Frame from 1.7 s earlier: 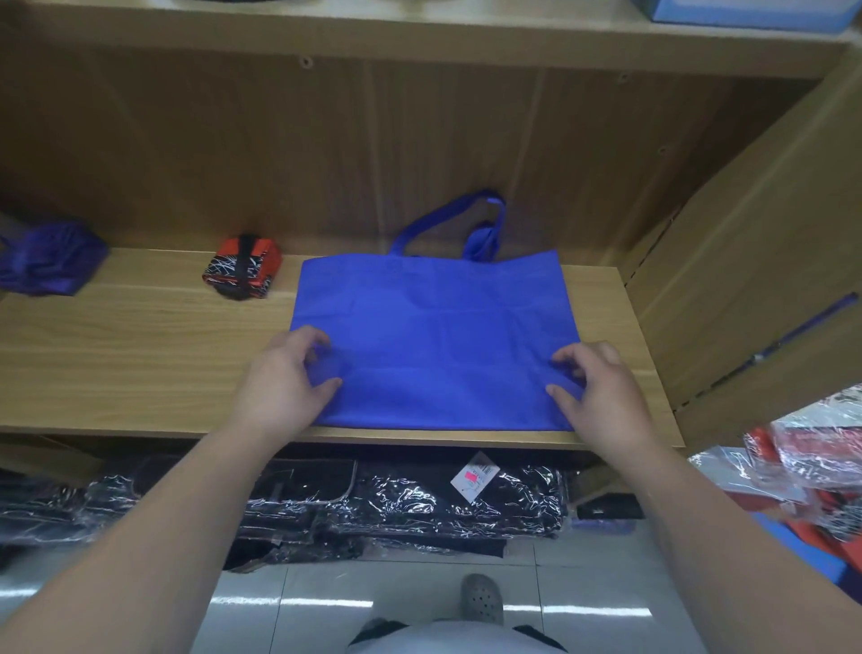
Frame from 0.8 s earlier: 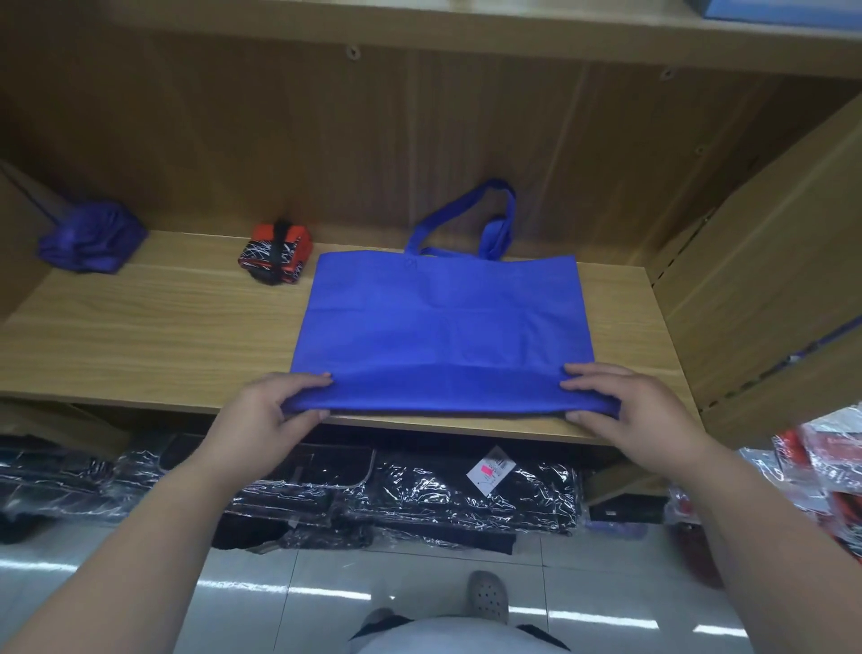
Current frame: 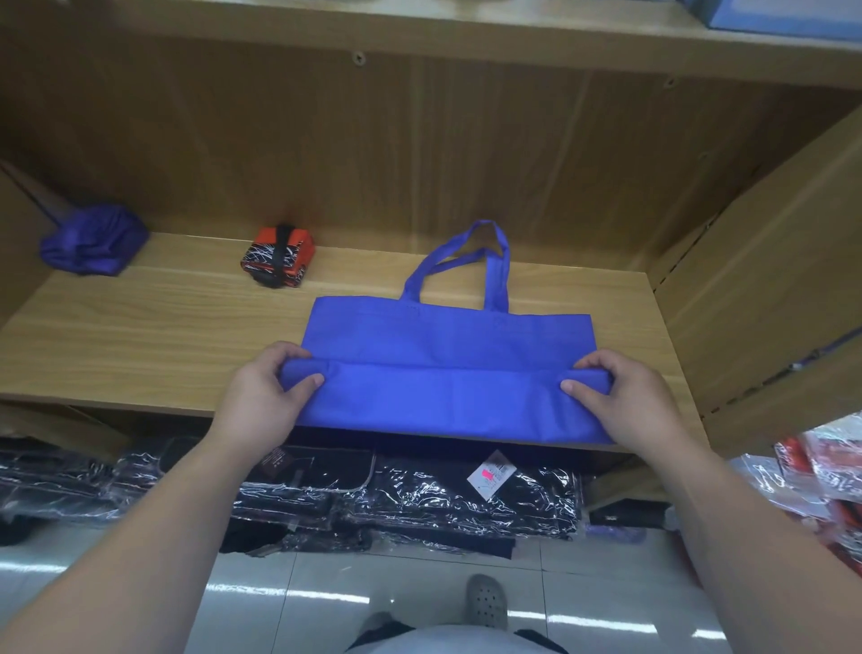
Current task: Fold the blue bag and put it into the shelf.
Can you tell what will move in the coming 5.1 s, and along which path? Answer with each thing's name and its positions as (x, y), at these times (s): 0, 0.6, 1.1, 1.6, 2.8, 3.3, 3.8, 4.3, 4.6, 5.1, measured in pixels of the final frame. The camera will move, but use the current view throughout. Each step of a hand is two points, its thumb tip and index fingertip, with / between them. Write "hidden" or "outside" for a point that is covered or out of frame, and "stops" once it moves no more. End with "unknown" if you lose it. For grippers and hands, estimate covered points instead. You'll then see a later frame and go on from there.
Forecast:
blue fabric tote bag: (448, 369) (460, 370) (452, 376) (462, 381) (381, 379) (372, 354) (433, 348) (410, 351) (413, 350) (430, 342)
left hand: (317, 377)/(310, 362) (343, 434)/(338, 388) (307, 362)/(299, 340) (339, 351)/(321, 333) (265, 359)/(264, 351) (275, 294)/(284, 305) (418, 384)/(429, 335) (452, 392)/(440, 360) (490, 414)/(454, 358) (459, 442)/(463, 372)
right hand: (562, 385)/(574, 376) (565, 457)/(574, 392) (595, 388)/(589, 380) (593, 378)/(607, 368) (373, 442)/(393, 382) (402, 419)/(404, 379) (496, 382)/(498, 329) (503, 380)/(492, 331) (507, 389)/(488, 331) (475, 417)/(467, 368)

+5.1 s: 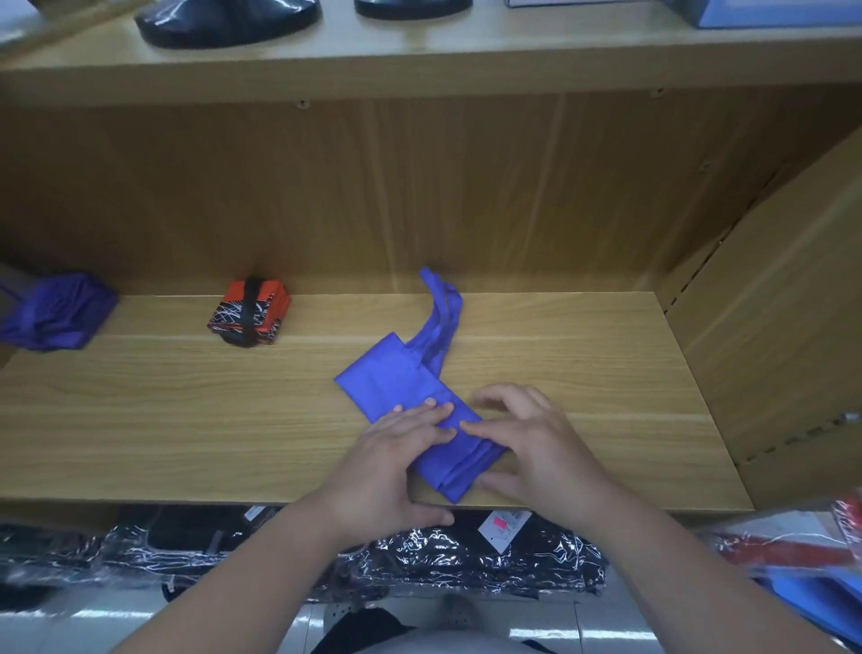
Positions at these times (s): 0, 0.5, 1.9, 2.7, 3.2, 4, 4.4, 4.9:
blue fabric tote bag: (415, 399) (417, 409) (424, 429) (428, 424) (379, 404) (370, 346) (405, 405) (383, 360)
left hand: (454, 519)/(455, 431) (425, 502)/(416, 444) (409, 392)/(387, 394) (423, 396)/(421, 386) (372, 375)/(367, 372) (351, 311)/(362, 305) (401, 379)/(398, 367) (375, 328)/(370, 334)
right hand: (471, 483)/(459, 427) (425, 530)/(439, 459) (433, 404)/(436, 387) (437, 396)/(448, 393) (494, 415)/(500, 420) (481, 384)/(457, 423) (584, 286)/(489, 296) (474, 436)/(467, 439)

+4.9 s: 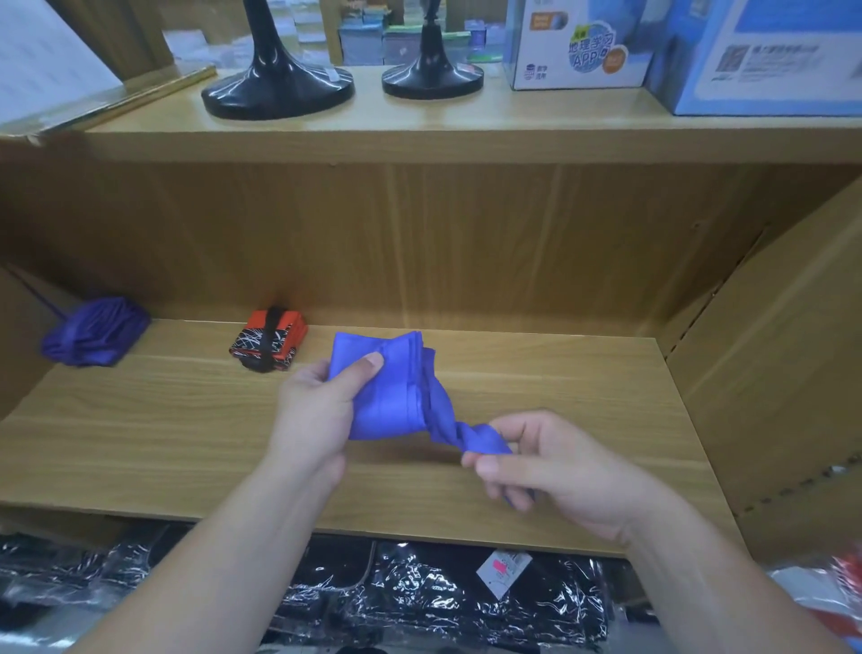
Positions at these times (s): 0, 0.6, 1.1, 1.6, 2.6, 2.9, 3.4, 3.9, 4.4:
blue fabric tote bag: (388, 390) (422, 465) (431, 444) (427, 445) (424, 447) (430, 446) (405, 411) (411, 393) (384, 373)
left hand: (383, 359)/(378, 365) (439, 439)/(435, 423) (436, 412)/(440, 400) (432, 419)/(431, 399) (436, 429)/(432, 396) (444, 429)/(430, 398) (414, 391)/(402, 377) (405, 364)/(401, 348) (379, 341)/(378, 327)
right hand: (467, 465)/(462, 469) (486, 449)/(490, 434) (497, 401)/(493, 380) (474, 398)/(472, 403) (468, 416)/(459, 400) (466, 400)/(442, 396) (523, 345)/(508, 350) (495, 390)/(490, 361) (492, 419)/(461, 437)

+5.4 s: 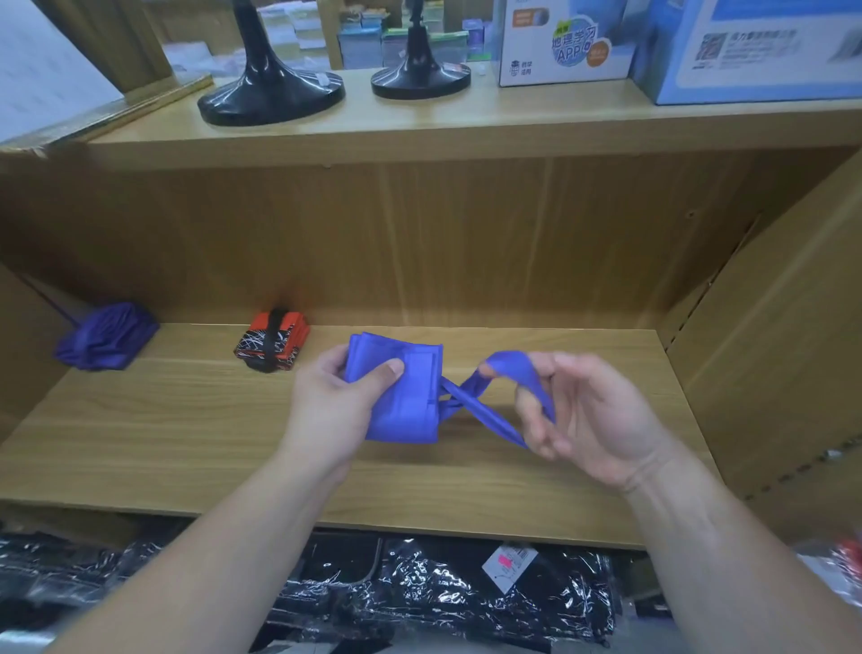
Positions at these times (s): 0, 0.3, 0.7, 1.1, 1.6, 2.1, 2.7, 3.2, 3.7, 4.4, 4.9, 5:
blue fabric tote bag: (400, 392) (400, 387) (420, 401) (392, 400) (426, 418) (420, 421) (437, 430) (445, 451) (459, 427) (438, 434) (462, 415) (459, 426)
left hand: (395, 364)/(392, 357) (396, 355)/(394, 348) (419, 367)/(423, 359) (396, 369)/(392, 361) (429, 388)/(433, 379) (426, 393)/(428, 381) (435, 372)/(449, 377) (456, 378)/(431, 412) (464, 358)/(461, 346) (477, 383)/(467, 382) (480, 358)/(476, 364) (464, 362)/(471, 375)
right hand: (547, 359)/(483, 384) (487, 406)/(481, 453) (488, 405)/(469, 389) (512, 390)/(458, 369) (483, 357)/(479, 343) (454, 404)/(448, 372) (463, 412)/(450, 365) (473, 416)/(452, 381) (489, 384)/(505, 375) (474, 392)/(476, 367) (484, 377)/(490, 356) (484, 388)/(492, 369)

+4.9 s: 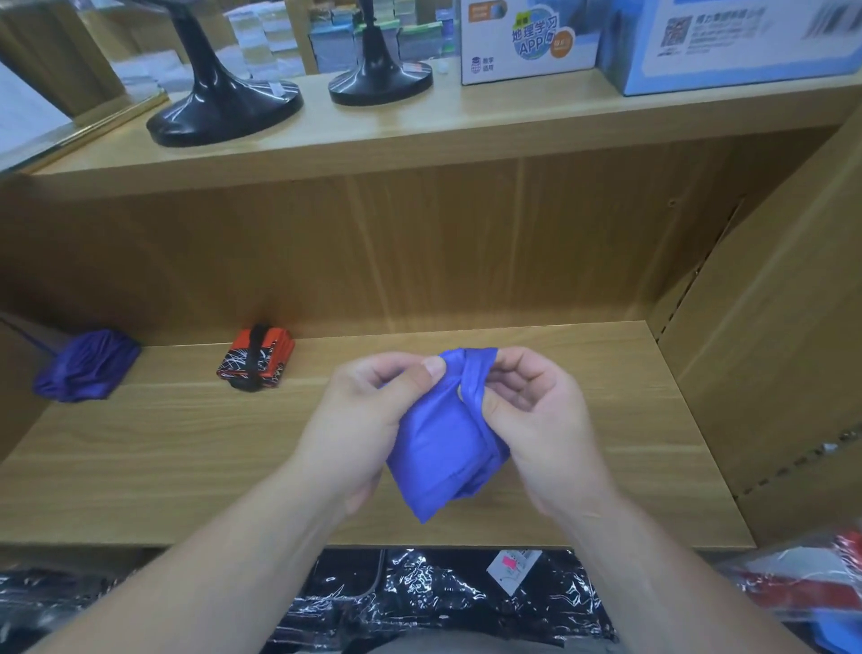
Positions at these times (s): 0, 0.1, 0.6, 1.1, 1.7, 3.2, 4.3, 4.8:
blue fabric tote bag: (443, 434) (441, 446) (441, 456) (445, 457) (439, 404) (458, 430) (440, 419) (438, 420)
left hand: (458, 373)/(455, 378) (441, 379)/(450, 390) (462, 396)/(461, 404) (474, 403)/(453, 413) (445, 379)/(453, 367) (470, 408)/(444, 392) (446, 388)/(432, 368) (435, 401)/(447, 354)
right hand: (464, 392)/(469, 369) (464, 405)/(471, 383) (467, 416)/(469, 385) (476, 415)/(472, 388) (472, 375)/(474, 351) (488, 422)/(487, 396) (465, 362)/(467, 377) (461, 363)/(448, 372)

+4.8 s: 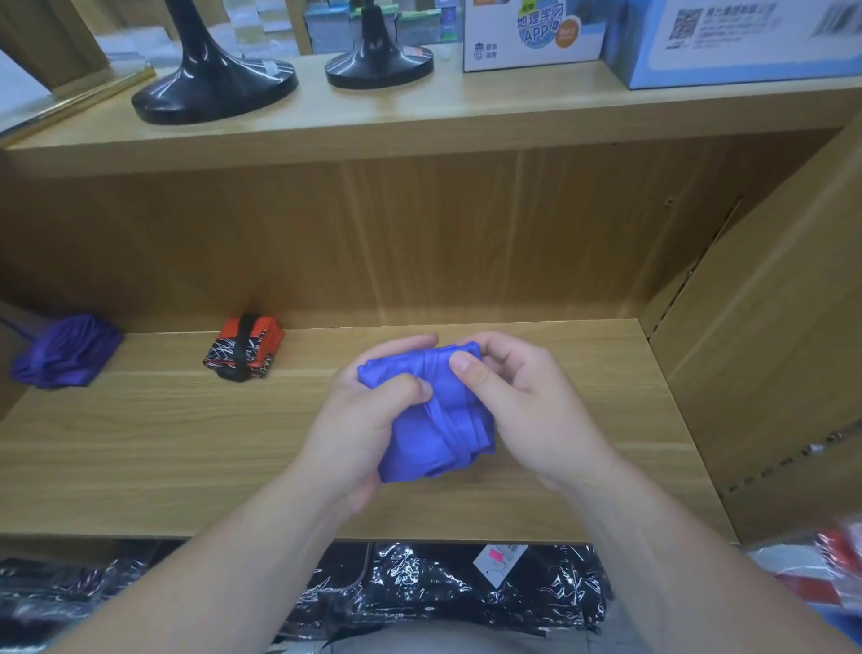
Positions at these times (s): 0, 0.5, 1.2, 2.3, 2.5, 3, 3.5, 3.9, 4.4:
blue fabric tote bag: (431, 415) (426, 403) (374, 382) (54, 389) (110, 359) (118, 348) (119, 351) (119, 351) hidden
left hand: (428, 396)/(442, 349) (407, 360)/(398, 365) (351, 349)/(377, 344) (5, 361)/(38, 361) (26, 391)/(28, 359) (69, 408)/(69, 365) (63, 397)/(56, 354) (135, 450)/(164, 422) outside
right hand: (456, 357)/(443, 366) (435, 379)/(440, 369) (413, 340)/(386, 350) (93, 370)/(110, 373) (131, 339)/(146, 344) (119, 366)/(135, 339) (112, 363)/(138, 331) (258, 489)/(270, 471) outside

